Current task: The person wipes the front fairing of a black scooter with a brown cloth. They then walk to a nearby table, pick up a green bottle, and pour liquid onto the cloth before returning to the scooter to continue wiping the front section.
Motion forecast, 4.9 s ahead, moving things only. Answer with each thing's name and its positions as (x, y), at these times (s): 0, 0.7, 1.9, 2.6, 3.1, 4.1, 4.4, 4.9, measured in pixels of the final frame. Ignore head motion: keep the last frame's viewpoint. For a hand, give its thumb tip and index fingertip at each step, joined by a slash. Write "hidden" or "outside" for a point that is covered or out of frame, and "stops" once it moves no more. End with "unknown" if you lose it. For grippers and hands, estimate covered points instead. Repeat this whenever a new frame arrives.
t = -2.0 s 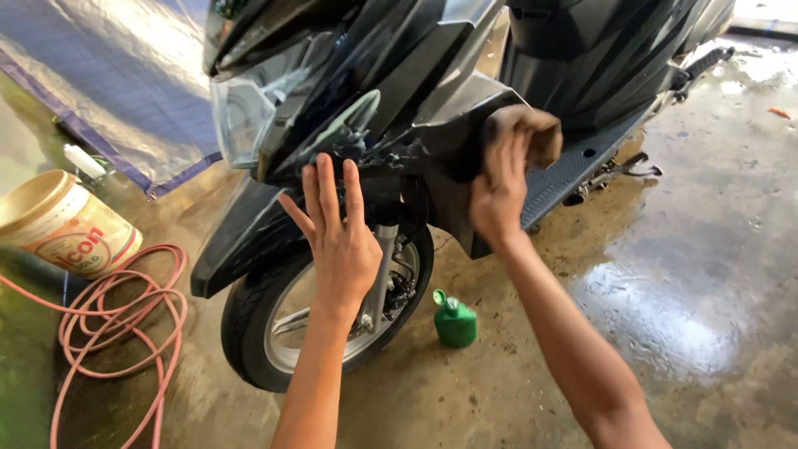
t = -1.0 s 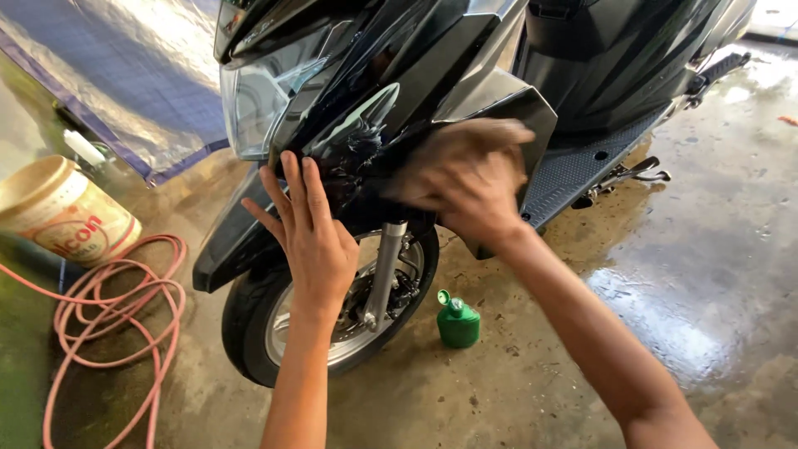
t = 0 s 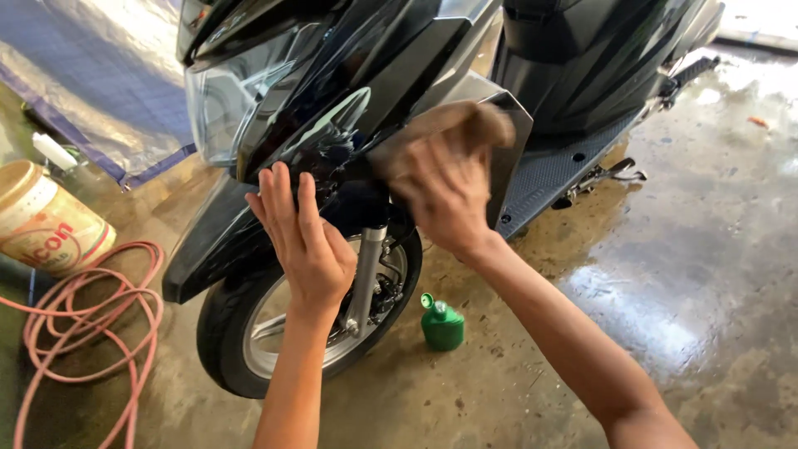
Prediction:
brown cloth: (443, 143) (422, 163) (442, 221) (462, 234) (437, 244) (460, 237) (449, 233) (456, 246)
left hand: (312, 215)/(307, 171) (307, 217)/(303, 171) (402, 250)/(400, 249) (398, 256)/(393, 244) (371, 217)/(371, 203) (378, 243)/(406, 251) (403, 252)/(383, 206) (412, 239)/(429, 201)
right hand: (405, 174)/(406, 149) (384, 199)/(380, 164) (455, 204)/(442, 195) (483, 204)/(478, 187) (473, 207)/(461, 210) (503, 184)/(482, 189) (484, 229)/(466, 207) (468, 243)/(445, 222)

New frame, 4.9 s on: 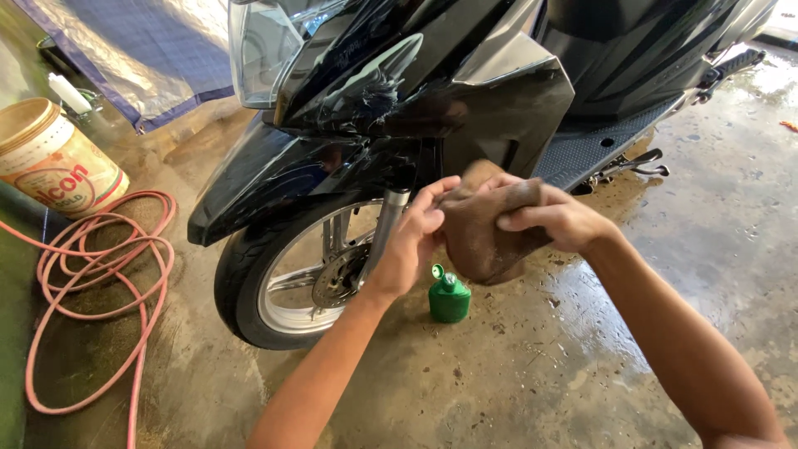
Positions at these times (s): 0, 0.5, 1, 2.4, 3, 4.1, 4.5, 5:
brown cloth: (486, 227) (473, 229) (578, 117) (542, 129) (573, 101) (549, 147) (567, 135) (562, 136)
left hand: (444, 214)/(461, 178) (463, 233)/(449, 199) (373, 168)/(354, 143) (354, 172)/(341, 114) (358, 183)/(338, 121) stops
right hand: (499, 225)/(475, 201) (456, 248)/(441, 197) (548, 123)/(579, 125) (525, 138)/(527, 100) (563, 108)/(589, 61) (526, 170)/(555, 121) (556, 166)/(579, 102) (560, 168)/(570, 110)

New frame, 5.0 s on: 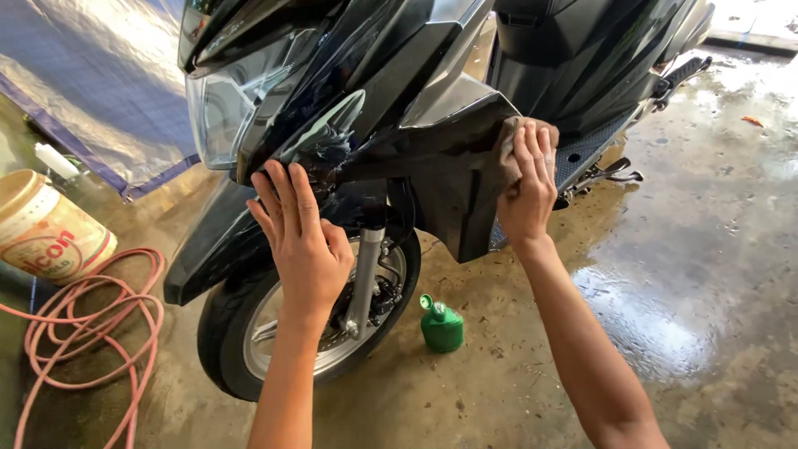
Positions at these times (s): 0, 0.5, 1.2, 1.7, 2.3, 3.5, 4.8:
brown cloth: (515, 152) (495, 201) (488, 207) (487, 193) (491, 203) (526, 125) (507, 196)
left hand: (315, 216)/(297, 164) (319, 216)/(300, 161) (317, 217)/(296, 165) (317, 218)/(294, 166) (328, 210)/(303, 164) (397, 218)/(418, 173) (400, 222)/(419, 173)
right hand: (519, 181)/(516, 128) (496, 196)/(484, 178) (481, 220)/(477, 192) (477, 190)/(490, 165) (482, 201)/(495, 180) (519, 122)/(530, 97) (498, 192)/(512, 168)

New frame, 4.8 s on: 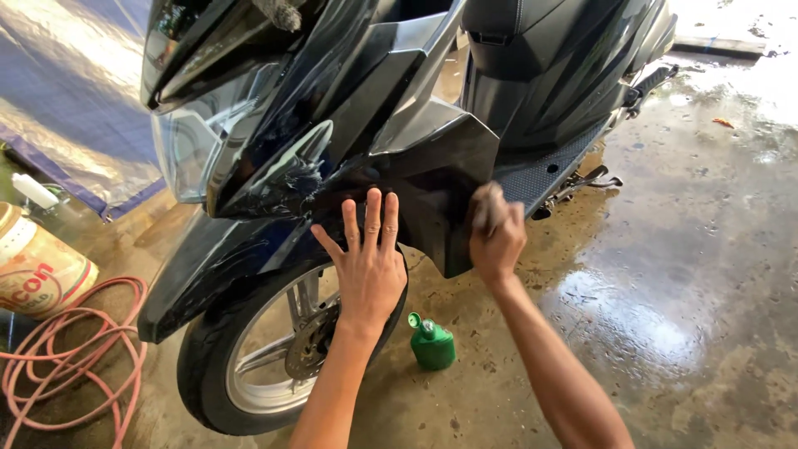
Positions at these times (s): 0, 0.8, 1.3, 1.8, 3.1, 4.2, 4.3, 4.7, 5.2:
brown cloth: (489, 210) (419, 200) (404, 204) (395, 213) (479, 160) (408, 186) (468, 152) (450, 172) (417, 187)
left hand: (382, 242)/(399, 194) (360, 240)/(357, 199) (352, 240)/(349, 200) (339, 242)/(333, 202) (339, 238)/(332, 200) (334, 241)/(323, 203) (333, 241)/(324, 203) (332, 242)/(319, 203) (320, 237)/(298, 200)
right hand: (480, 206)/(492, 183) (411, 194)/(417, 170) (412, 221)/(400, 218) (399, 220)/(385, 189) (468, 160)/(471, 130) (408, 214)/(400, 183) (463, 147)/(446, 138) (439, 175)/(436, 136) (419, 211)/(407, 181)

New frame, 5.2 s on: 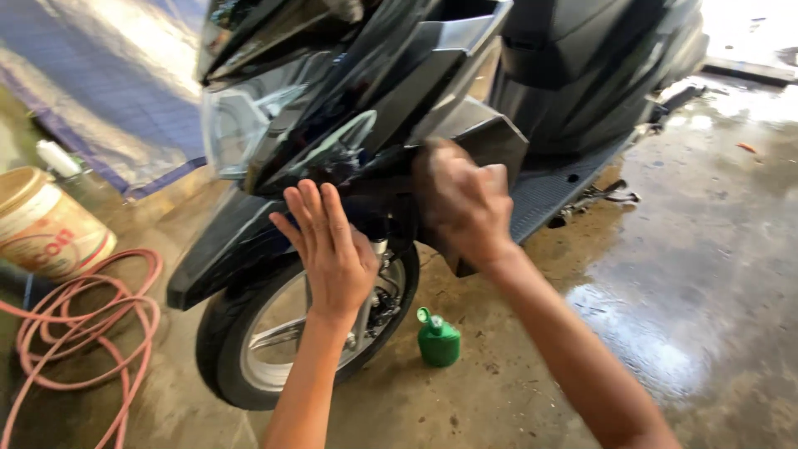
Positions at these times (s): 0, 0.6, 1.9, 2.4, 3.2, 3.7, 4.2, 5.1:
brown cloth: (439, 180) (479, 170) (394, 239) (402, 262) (422, 267) (481, 177) (404, 153) (401, 157)
left hand: (344, 220)/(328, 181) (330, 221)/(317, 183) (413, 241)/(392, 239) (404, 279)/(414, 250) (395, 298)/(404, 269) (349, 223)/(329, 201) (300, 226)/(262, 195) (291, 228)/(254, 197)
right hand: (439, 204)/(430, 173) (473, 193)/(469, 157) (430, 230)/(433, 192) (473, 196)/(401, 185) (477, 232)/(423, 200) (457, 166)/(458, 188) (418, 156)/(410, 126) (386, 189)/(367, 163)

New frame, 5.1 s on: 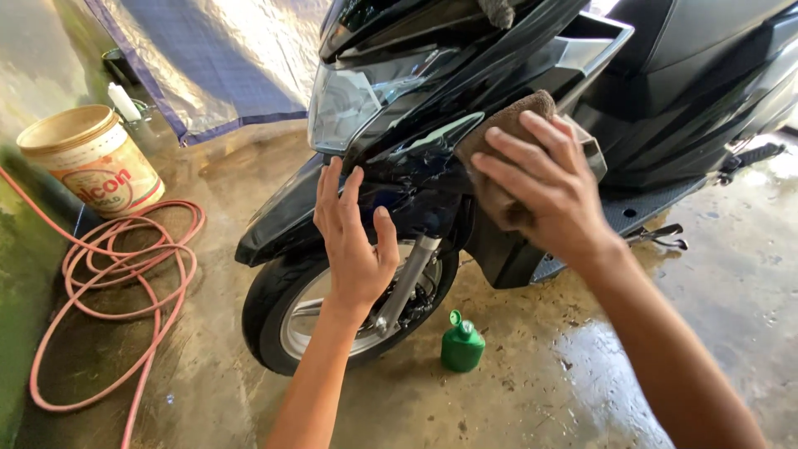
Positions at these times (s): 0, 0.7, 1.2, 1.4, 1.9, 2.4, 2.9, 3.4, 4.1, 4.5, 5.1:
brown cloth: (511, 160) (615, 161) (604, 179) (602, 178) (602, 180) (597, 186) (599, 187) (599, 184) (605, 184) (625, 152) (602, 106)
left hand: (384, 209)/(361, 171) (525, 184)/(512, 122) (467, 196)/(434, 148) (470, 197)/(439, 146) (508, 183)/(468, 114) (410, 50)/outside (487, 76)/outside (529, 118)/(489, 25) (509, 198)/(507, 126) (398, 222)/(375, 166) (419, 216)/(387, 169)
right hand: (483, 188)/(478, 159) (600, 177)/(615, 133) (599, 189)/(600, 150) (597, 192)/(601, 150) (592, 196)/(602, 155) (587, 204)/(597, 163) (589, 199)/(598, 164) (585, 192)/(600, 160) (584, 190)/(606, 156) (602, 149)/(627, 126) (579, 122)/(565, 126)

